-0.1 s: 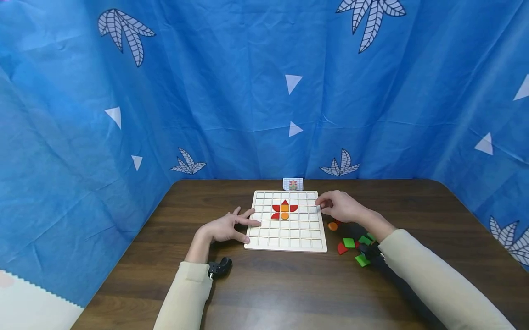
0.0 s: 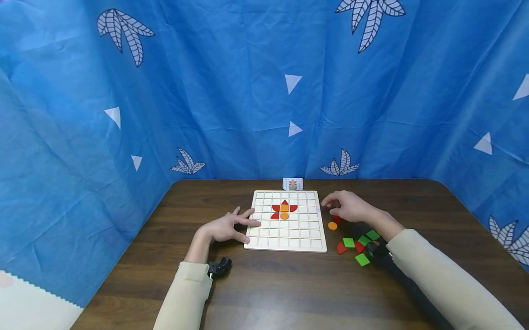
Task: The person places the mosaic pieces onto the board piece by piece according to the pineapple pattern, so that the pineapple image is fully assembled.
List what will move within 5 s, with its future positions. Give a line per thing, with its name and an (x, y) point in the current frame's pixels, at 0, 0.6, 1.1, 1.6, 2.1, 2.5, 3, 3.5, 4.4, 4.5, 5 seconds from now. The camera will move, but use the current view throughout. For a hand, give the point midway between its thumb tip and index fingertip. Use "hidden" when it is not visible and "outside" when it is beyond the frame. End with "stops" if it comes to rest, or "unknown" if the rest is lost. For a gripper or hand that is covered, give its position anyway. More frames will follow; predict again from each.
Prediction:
red quarter-circle mosaic piece: (338, 219) (338, 219) (343, 219) (348, 219) (342, 215) (324, 210) (302, 210) (294, 214) stops
right hand: (327, 210) (344, 221) (344, 223) (347, 222) (342, 219) (324, 213) (302, 214) (294, 219) (289, 218) (290, 218) (301, 218)

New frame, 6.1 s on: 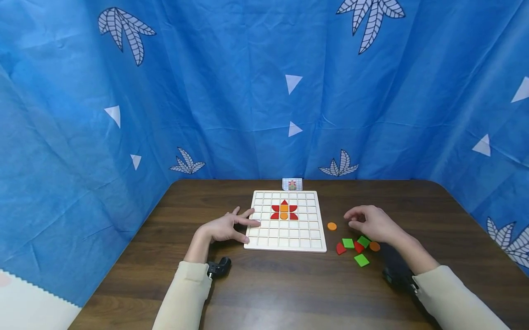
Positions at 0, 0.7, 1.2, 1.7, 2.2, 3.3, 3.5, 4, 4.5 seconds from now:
orange round mosaic piece: (381, 233) (381, 233) (383, 234) (365, 223) (337, 217) (283, 221) (277, 222) stops
right hand: (349, 224) (379, 234) (384, 237) (365, 227) (336, 220) (280, 225) (276, 226) (273, 225) (286, 225)

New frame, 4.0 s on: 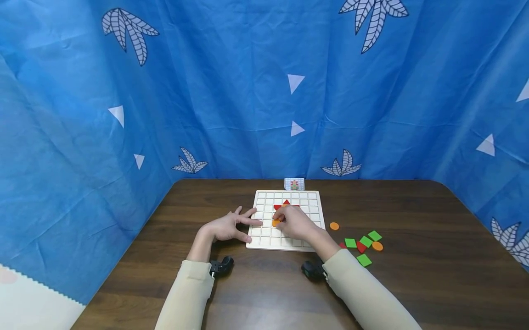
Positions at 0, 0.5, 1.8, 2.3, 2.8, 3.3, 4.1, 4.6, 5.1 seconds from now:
orange round mosaic piece: (334, 225) (334, 225) (335, 226) (332, 224) (313, 220) (299, 221) (296, 224) stops
right hand: (275, 225) (288, 225) (334, 230) (331, 228) (311, 223) (297, 225) (302, 225) (328, 227) (353, 235)

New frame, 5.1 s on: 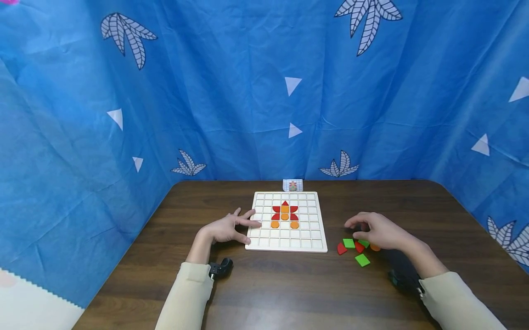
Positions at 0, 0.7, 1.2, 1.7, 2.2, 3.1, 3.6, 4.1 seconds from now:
green square mosaic piece: (373, 235) (373, 235) (372, 233) (347, 223) (316, 221) (285, 225) stops
right hand: (351, 235) (376, 239) (376, 235) (351, 227) (320, 224) (289, 227) (289, 227) (293, 229)

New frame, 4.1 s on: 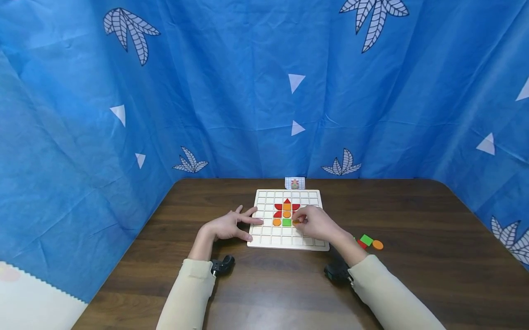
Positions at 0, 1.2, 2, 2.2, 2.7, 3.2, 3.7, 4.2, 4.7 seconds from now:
green square mosaic piece: (365, 259) (365, 259) (364, 258) (362, 260) (363, 262) (342, 244) (312, 232) (287, 228) (277, 229)
right hand: (295, 227) (355, 256) (362, 263) (360, 263) (362, 266) (341, 248) (311, 235) (286, 231) (276, 232)

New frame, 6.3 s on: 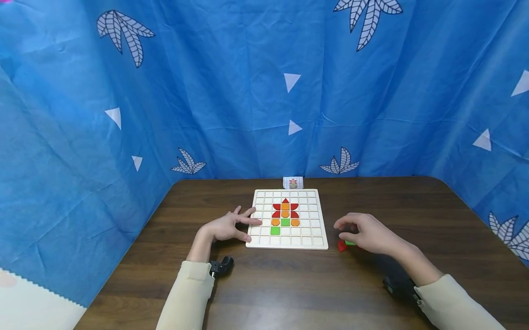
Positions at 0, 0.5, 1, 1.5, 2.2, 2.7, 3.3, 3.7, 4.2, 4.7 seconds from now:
orange round mosaic piece: (376, 243) (376, 243) (377, 242) (377, 241) (336, 230) (313, 228) (291, 227) (285, 230) stops
right hand: (339, 235) (369, 242) (377, 248) (377, 246) (337, 236) (313, 233) (289, 232) stops

